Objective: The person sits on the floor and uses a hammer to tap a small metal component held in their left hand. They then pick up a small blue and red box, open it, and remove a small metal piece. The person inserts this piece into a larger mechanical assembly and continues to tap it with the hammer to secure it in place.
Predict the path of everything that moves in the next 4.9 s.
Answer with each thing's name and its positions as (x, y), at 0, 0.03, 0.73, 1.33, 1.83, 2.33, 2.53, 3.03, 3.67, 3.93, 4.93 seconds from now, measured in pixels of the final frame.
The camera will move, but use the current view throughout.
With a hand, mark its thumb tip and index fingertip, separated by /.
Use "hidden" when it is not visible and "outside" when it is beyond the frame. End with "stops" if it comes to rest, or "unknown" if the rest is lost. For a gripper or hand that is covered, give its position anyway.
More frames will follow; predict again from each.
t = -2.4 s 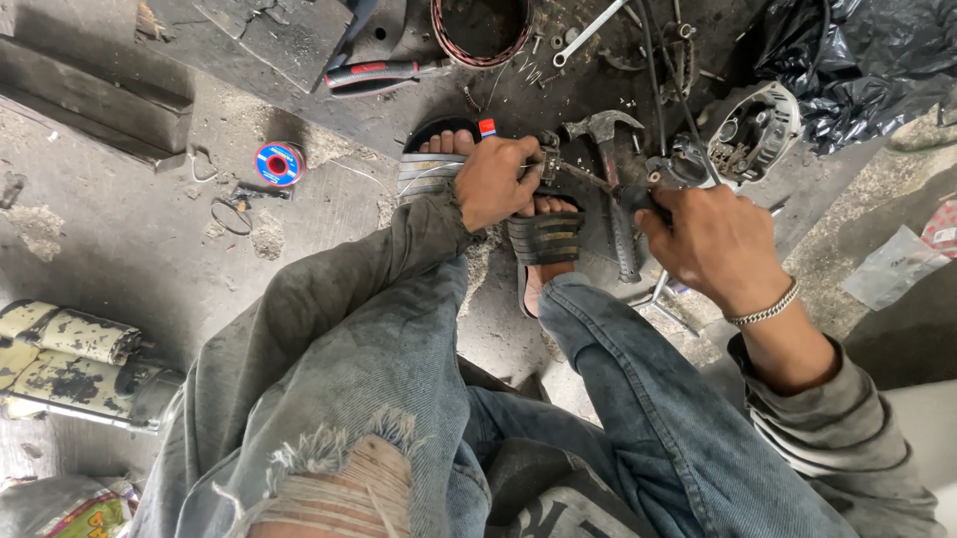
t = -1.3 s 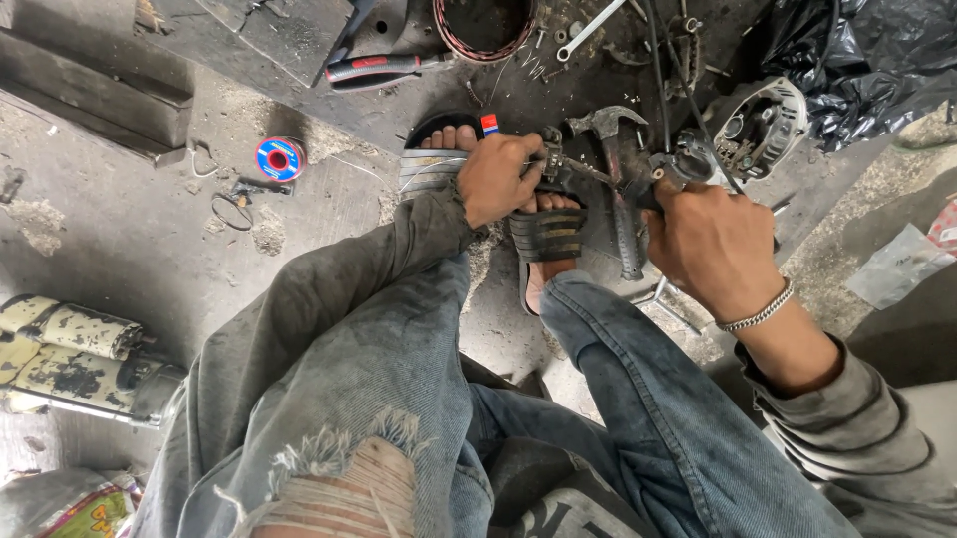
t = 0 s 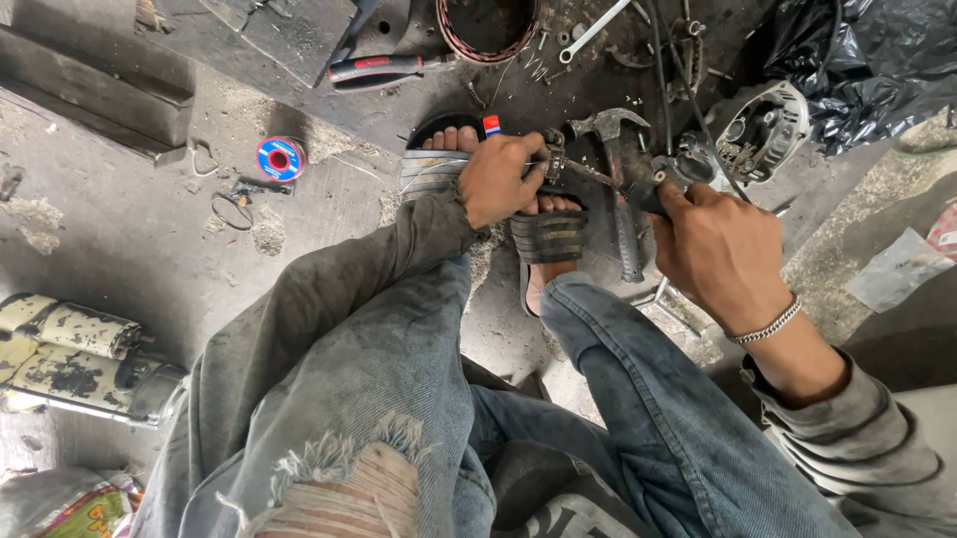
right hand: (663, 215)/(673, 202) (663, 216)/(673, 202) (662, 216)/(672, 202) (653, 216)/(676, 212) (657, 214)/(673, 203) (662, 214)/(672, 199) (658, 213)/(670, 201) (649, 235)/(661, 213) stops

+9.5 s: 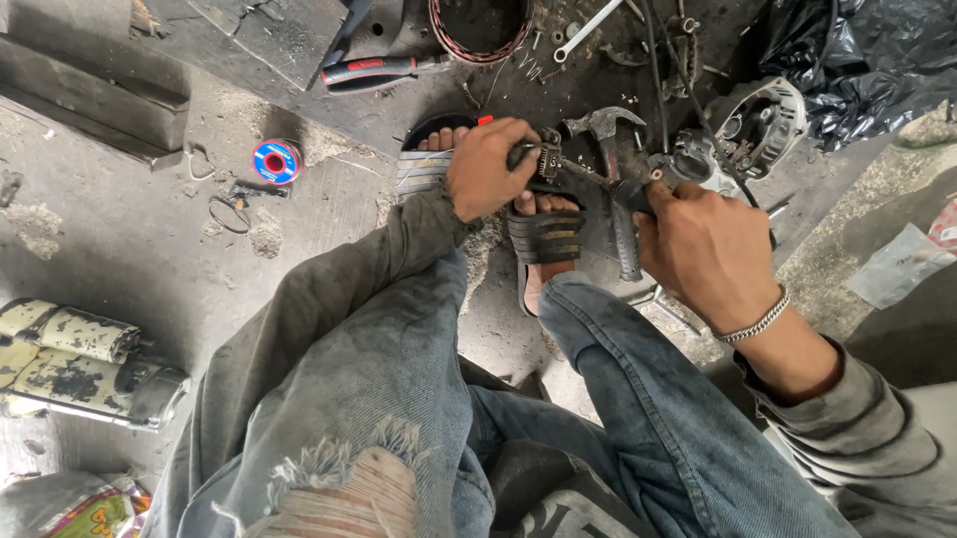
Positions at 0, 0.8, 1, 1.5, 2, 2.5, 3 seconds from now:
soldering iron with grey-blue handle: (632, 194) (687, 150) (674, 58) outside outside stops
small dark metal component: (549, 155) (551, 159) (551, 159) hidden hidden hidden (560, 175)
left hand: (534, 154)/(538, 144) (450, 142)/(451, 132) (446, 145)/(454, 136) (439, 144)/(435, 140) (443, 150)/(437, 138) (446, 145)/(445, 139) (454, 145)/(452, 143)
right hand: (647, 225)/(657, 202) (684, 166)/(704, 187) (661, 108)/(687, 70) (342, 45)/outside (337, 51)/(325, 3) (437, 74)/(462, 9) (552, 200)/(593, 184)

